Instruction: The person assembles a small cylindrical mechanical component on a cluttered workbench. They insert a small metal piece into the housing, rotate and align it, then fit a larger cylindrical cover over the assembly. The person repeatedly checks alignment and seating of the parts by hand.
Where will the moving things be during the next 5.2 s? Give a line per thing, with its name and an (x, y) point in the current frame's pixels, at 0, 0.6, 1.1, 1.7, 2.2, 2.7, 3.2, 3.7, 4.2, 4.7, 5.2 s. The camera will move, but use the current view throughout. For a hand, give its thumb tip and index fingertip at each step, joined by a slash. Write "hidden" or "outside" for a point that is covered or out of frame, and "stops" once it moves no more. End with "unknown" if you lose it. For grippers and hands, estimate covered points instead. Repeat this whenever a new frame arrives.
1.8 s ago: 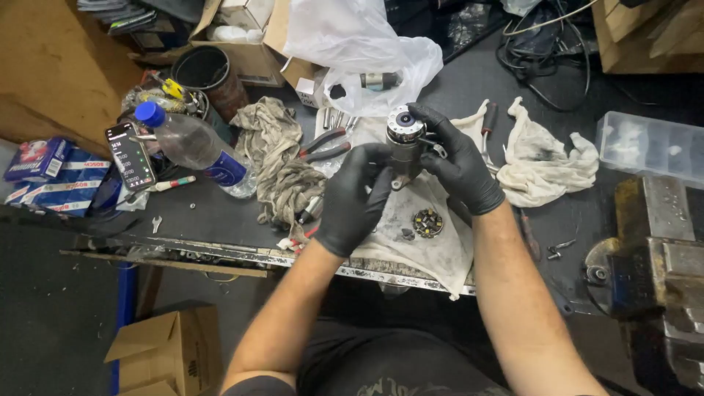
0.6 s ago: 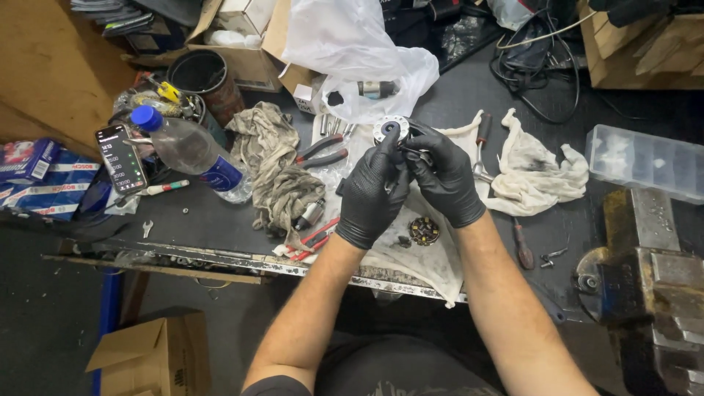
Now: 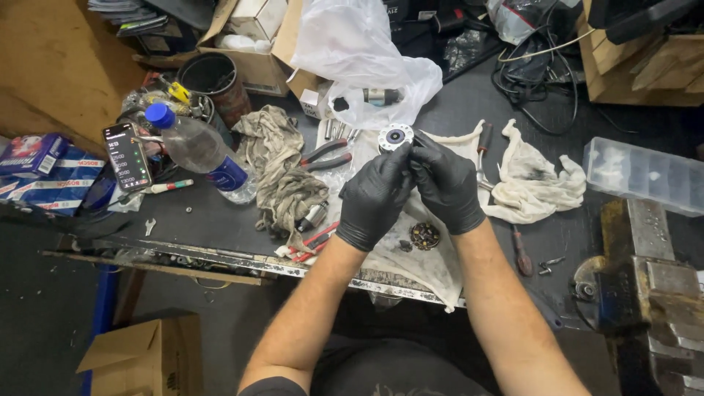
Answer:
small cylindrical starter motor with silver end plate: (397, 154) (398, 156) (396, 158) (397, 157) (393, 158) (389, 160) (399, 161) (410, 163) stops
left hand: (403, 174)/(407, 144) (414, 169)/(413, 157) (409, 170)/(405, 160) (414, 165)/(403, 164) (411, 164)/(396, 166) (408, 169)/(365, 135) (413, 167)/(411, 135) (419, 171)/(414, 128) (419, 173)/(416, 132) stops
right hand: (410, 160)/(407, 149) (414, 164)/(411, 152) (414, 165)/(409, 154) (414, 161)/(408, 150) (414, 163)/(414, 156) (411, 164)/(414, 157) (421, 163)/(422, 156) (422, 167)/(425, 126) (417, 163)/(413, 133) stops

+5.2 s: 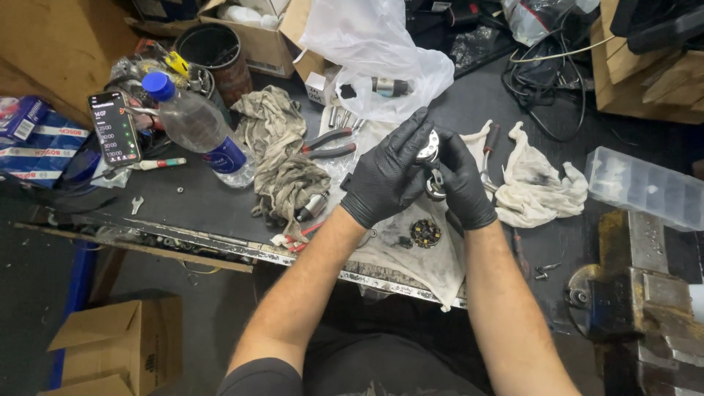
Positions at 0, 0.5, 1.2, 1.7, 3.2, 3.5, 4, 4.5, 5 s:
small cylindrical starter motor with silver end plate: (422, 163) (425, 164) (426, 164) (426, 164) (436, 160) (438, 160) (440, 161) (435, 160) (433, 157)
left hand: (428, 169)/(433, 127) (429, 171)/(436, 131) (432, 170)/(441, 132) (430, 165)/(436, 128) (430, 172)/(446, 122) (430, 169)/(446, 122) (441, 158)/(451, 123) (445, 157)/(448, 124) (444, 156)/(456, 146)
right hand: (421, 155)/(426, 124) (431, 153)/(427, 124) (428, 155)/(433, 128) (439, 156)/(440, 139) (451, 154)/(452, 148) (447, 146)/(454, 134) (451, 155)/(456, 147) (441, 165)/(451, 150) (444, 162)/(452, 156)

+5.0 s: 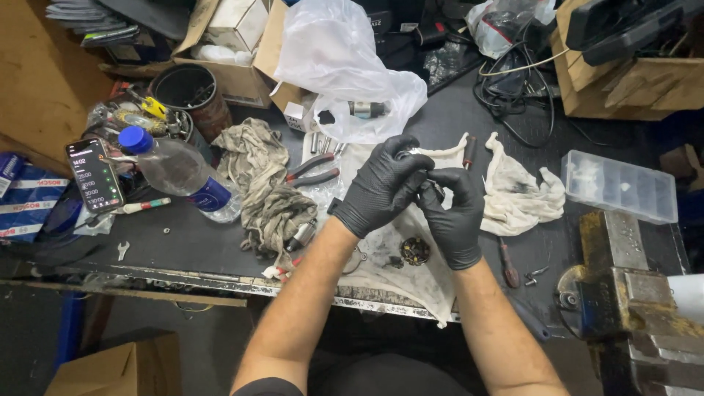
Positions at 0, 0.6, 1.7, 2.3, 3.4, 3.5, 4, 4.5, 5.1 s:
left hand: (422, 175)/(434, 164) (420, 174)/(432, 168) (423, 170)/(433, 164) (416, 180)/(431, 142) (415, 179)/(425, 146) stops
right hand: (424, 180)/(431, 173) (422, 184)/(429, 174) (425, 181)/(433, 170) (422, 171)/(430, 162) (422, 168)/(430, 164) (422, 166)/(432, 162) (423, 168)/(438, 157) (420, 172)/(431, 161) (428, 165)/(439, 152)

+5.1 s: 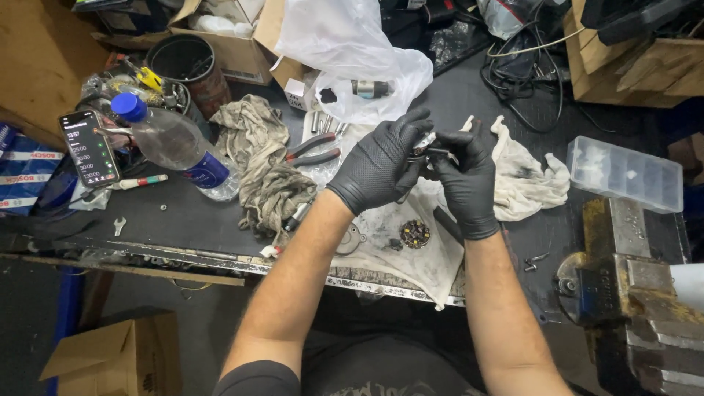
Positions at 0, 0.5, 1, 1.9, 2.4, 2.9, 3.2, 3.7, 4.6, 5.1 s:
small cylindrical starter motor with silver end plate: (418, 158) (418, 160) (417, 163) (398, 170) (393, 173) (393, 173) (393, 172) (398, 171) (400, 165) (402, 164)
left hand: (420, 161)/(431, 125) (423, 164)/(431, 130) (414, 168)/(431, 126) (413, 163)/(400, 144) (415, 174)/(392, 148) (414, 173)/(396, 146) (416, 166)/(399, 144) (416, 158)/(398, 140) (427, 146)/(404, 131) (427, 140)/(408, 126)
right hand: (432, 148)/(443, 134) (429, 153)/(441, 135) (429, 153)/(442, 144) (408, 173)/(421, 160) (405, 174)/(415, 162) (409, 172)/(418, 162) (409, 173)/(417, 159) (412, 167)/(425, 157) (426, 155)/(436, 149) (429, 152)/(440, 144)

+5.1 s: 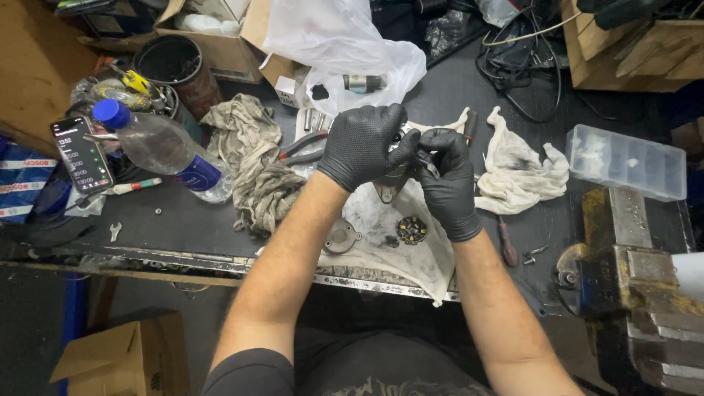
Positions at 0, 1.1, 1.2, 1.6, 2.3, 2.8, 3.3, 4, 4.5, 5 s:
left hand: (419, 135)/(400, 121) (422, 134)/(402, 120) (424, 135)/(403, 120) (423, 138)/(401, 122) (415, 125)/(390, 120) (416, 128)/(389, 120) (416, 132)/(389, 122) (402, 138)/(391, 122) (409, 149)/(397, 122) (420, 146)/(401, 122)
right hand: (423, 146)/(433, 138) (424, 145)/(435, 135) (425, 144)/(434, 137) (429, 139)/(435, 134) (414, 150)/(423, 142) (412, 148)/(425, 139) (415, 150)/(425, 143) (406, 155)/(413, 144) (410, 154)/(415, 147) (411, 152)/(416, 152)

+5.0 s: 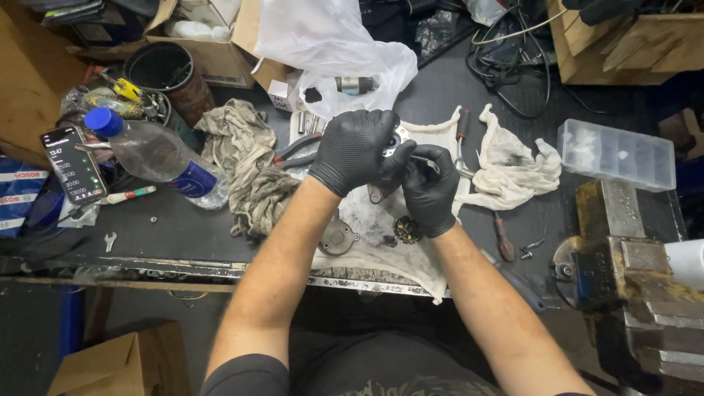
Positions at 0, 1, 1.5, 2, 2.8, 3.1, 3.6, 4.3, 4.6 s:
left hand: (414, 146)/(394, 123) (412, 151)/(388, 137) (388, 142)/(397, 120) (384, 143)/(399, 121) (397, 160)/(389, 122) (400, 161)/(391, 123) (376, 172)/(365, 133) (380, 166)/(394, 147) (375, 166)/(391, 144)
right hand: (406, 153)/(411, 152) (400, 153)/(408, 149) (390, 163)/(407, 152) (398, 169)/(409, 157) (382, 163)/(410, 126) (382, 163)/(398, 133) (375, 169)/(405, 126) (399, 160)/(401, 147) (395, 158)/(410, 127)

